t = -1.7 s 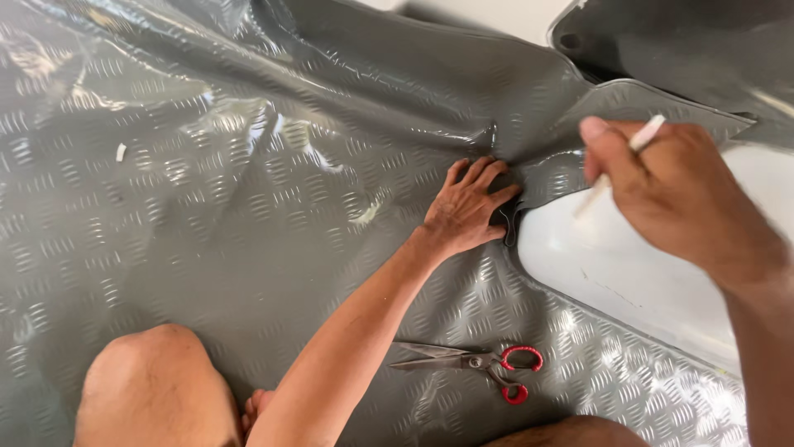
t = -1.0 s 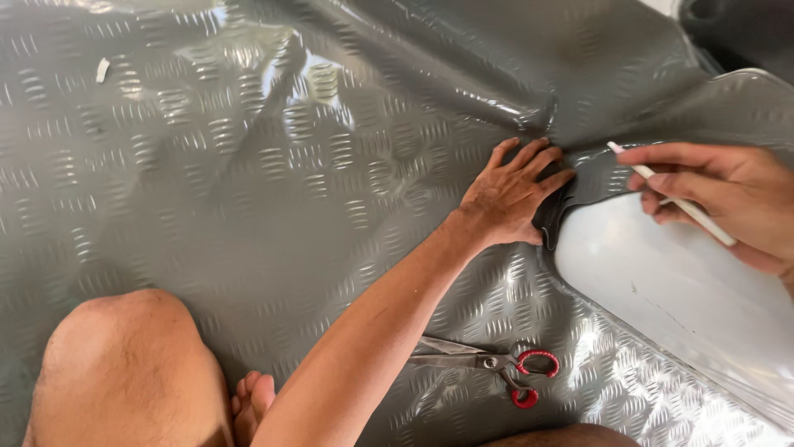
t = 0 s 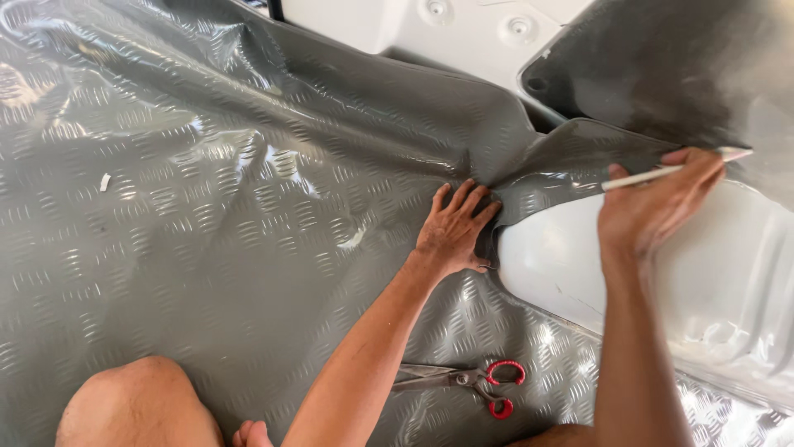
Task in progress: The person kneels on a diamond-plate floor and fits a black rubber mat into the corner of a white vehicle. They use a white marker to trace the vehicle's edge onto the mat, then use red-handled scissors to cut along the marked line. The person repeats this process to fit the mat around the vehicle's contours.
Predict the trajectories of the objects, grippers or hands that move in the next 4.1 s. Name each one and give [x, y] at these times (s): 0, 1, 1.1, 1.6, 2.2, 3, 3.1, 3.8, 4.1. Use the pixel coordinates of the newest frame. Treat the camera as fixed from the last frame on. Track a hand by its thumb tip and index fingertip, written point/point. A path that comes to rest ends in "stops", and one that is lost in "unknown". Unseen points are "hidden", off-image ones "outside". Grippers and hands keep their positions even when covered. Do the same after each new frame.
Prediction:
white marker pen: [676, 169] [555, 208] [538, 193] [519, 185] [514, 213] [521, 193] [520, 197] [490, 273] [557, 150]
gray diamond-pattern rubber mat: [310, 261] [307, 252] [303, 254] [305, 254] [305, 255] [301, 258] [309, 257] [300, 238] [310, 242]
left hand: [486, 274]/[496, 202] [478, 256]/[491, 189] [480, 247]/[492, 190] [487, 249]/[496, 184] [484, 244]/[494, 182] [482, 185]/[497, 179] [480, 187]/[497, 174] [466, 203]/[474, 185] [473, 206]/[488, 177]
right hand: [621, 174]/[673, 163] [524, 205]/[525, 190] [515, 197]/[517, 189] [501, 201]/[508, 191] [503, 218]/[499, 210] [509, 198]/[506, 184] [509, 205]/[506, 191] [520, 257]/[519, 239] [573, 157]/[574, 142]

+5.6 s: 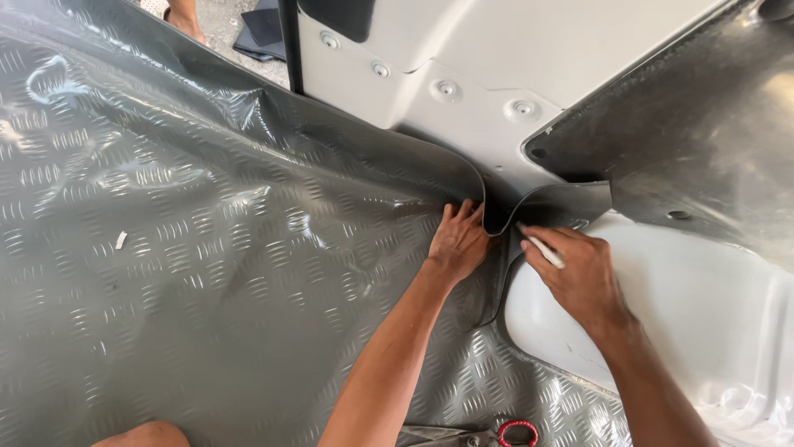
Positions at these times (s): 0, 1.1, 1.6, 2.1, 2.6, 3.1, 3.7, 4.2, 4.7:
white marker pen: [541, 247] [527, 243] [525, 236] [519, 259] [604, 395] outside [442, 335] [386, 276] [378, 243]
gray diamond-pattern rubber mat: [316, 304] [313, 310] [313, 313] [312, 311] [311, 306] [327, 314] [351, 318] [314, 314] [297, 317]
left hand: [491, 238]/[490, 225] [491, 237]/[489, 213] [490, 237]/[491, 212] [489, 242]/[490, 214] [469, 237]/[476, 222] [443, 279]/[451, 257] [437, 235]/[438, 220] [319, 132]/[334, 117] [348, 110]/[353, 103]
right hand: [525, 244]/[526, 229] [509, 241]/[511, 228] [510, 232]/[509, 219] [507, 261]/[511, 253] [591, 396]/[590, 387] outside [434, 338]/[436, 318] [370, 275]/[360, 236] [363, 251]/[362, 197]

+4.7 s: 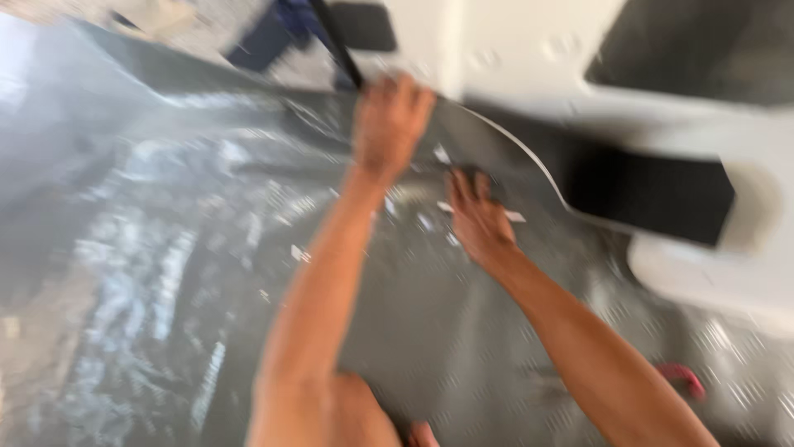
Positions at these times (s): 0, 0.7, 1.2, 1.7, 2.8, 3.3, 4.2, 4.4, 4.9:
white marker pen: [481, 212] [519, 188] [528, 214] [573, 191] outside outside outside outside [689, 332]
gray diamond-pattern rubber mat: [422, 286] [447, 273] [461, 287] [499, 292] [502, 295] [511, 316] stops
left hand: [418, 105]/[420, 97] [465, 181]/[452, 148] [477, 178]/[484, 148] [515, 187]/[544, 159] [555, 200]/[548, 164] [671, 362]/[673, 321] [722, 365]/[715, 305] [719, 363]/[708, 308] [618, 328]/[614, 287]
right hand: [469, 222]/[456, 175] [496, 190]/[489, 152] [506, 223]/[507, 178] [574, 200]/[580, 176] outside outside outside [763, 350]/[762, 332] [657, 316]/[657, 298]

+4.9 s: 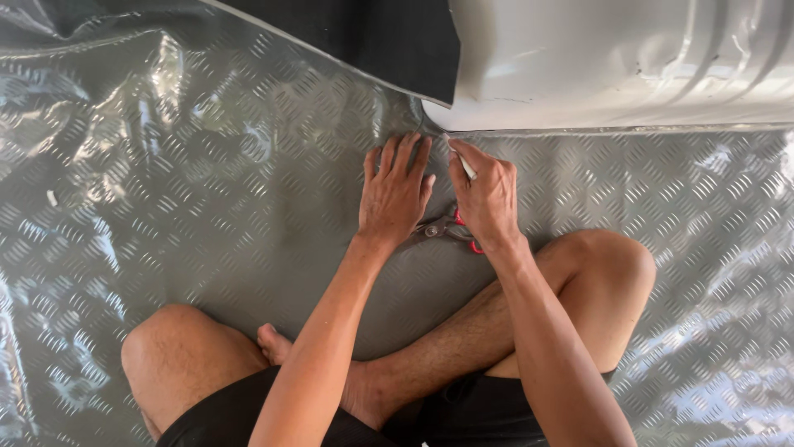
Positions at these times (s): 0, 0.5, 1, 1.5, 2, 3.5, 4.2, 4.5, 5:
white marker pen: [463, 160] [472, 167] [425, 149] [407, 127] [389, 105] [194, 290] stops
red-handled scissors: [432, 230] [432, 230] [432, 230] [432, 230] [432, 230] [435, 233] [448, 235] [496, 213] [596, 157]
gray diamond-pattern rubber mat: [329, 205] [329, 205] [352, 209] [357, 208] [361, 206] [370, 200] [377, 202] [374, 208] [375, 214]
left hand: [434, 180]/[423, 140] [427, 172]/[411, 128] [401, 106]/[395, 77] unknown
right hand: [450, 155]/[450, 137] [467, 168]/[462, 147] [426, 146]/[423, 123] [423, 151]/[431, 150] [405, 105]/[407, 82] [485, 239]/[467, 222] [494, 244]/[483, 224] [545, 221]/[534, 213] [642, 194]/[636, 163]

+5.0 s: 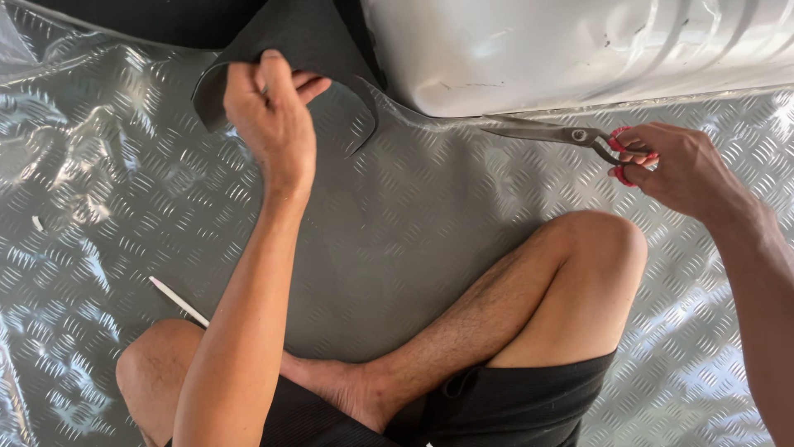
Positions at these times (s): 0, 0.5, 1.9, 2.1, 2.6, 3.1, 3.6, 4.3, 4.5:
red-handled scissors: [578, 135] [572, 127] [551, 127] [554, 127] [531, 127] [531, 130] [527, 130] [526, 131] [519, 131]
left hand: [274, 50]/[289, 77] [242, 85]/[259, 88] [245, 112]/[258, 114] [245, 116]/[259, 119] [248, 115]/[260, 112] [247, 104]/[259, 95] [248, 86]/[263, 85] stops
right hand: [628, 168]/[619, 138] [624, 154]/[618, 126] [599, 155]/[592, 124] [601, 157]/[591, 125] [582, 159]/[574, 137] [575, 160]/[566, 140] [570, 159]/[561, 139] [570, 157]/[560, 139] [563, 160]/[556, 137]

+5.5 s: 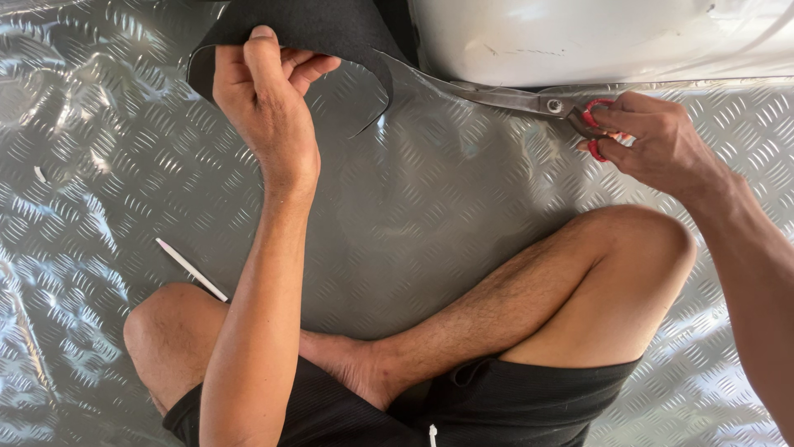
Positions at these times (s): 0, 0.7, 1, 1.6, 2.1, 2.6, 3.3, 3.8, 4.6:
red-handled scissors: [555, 106] [545, 104] [540, 107] [530, 107] [516, 115] [495, 125] [485, 136] [482, 141] [475, 132]
gray diamond-pattern rubber mat: [372, 199] [366, 199] [364, 195] [359, 196] [359, 192] [365, 183] [370, 186] [340, 180] [342, 184]
left hand: [265, 32]/[284, 28] [268, 24]/[287, 24] outside outside outside outside outside outside outside
right hand: [601, 145]/[595, 116] [581, 143]/[579, 117] [575, 150]/[573, 121] [561, 154]/[560, 125] [539, 167]/[539, 145] [504, 180]/[513, 161] [482, 193]/[489, 180] [478, 196]/[487, 185] [468, 188]/[475, 176]

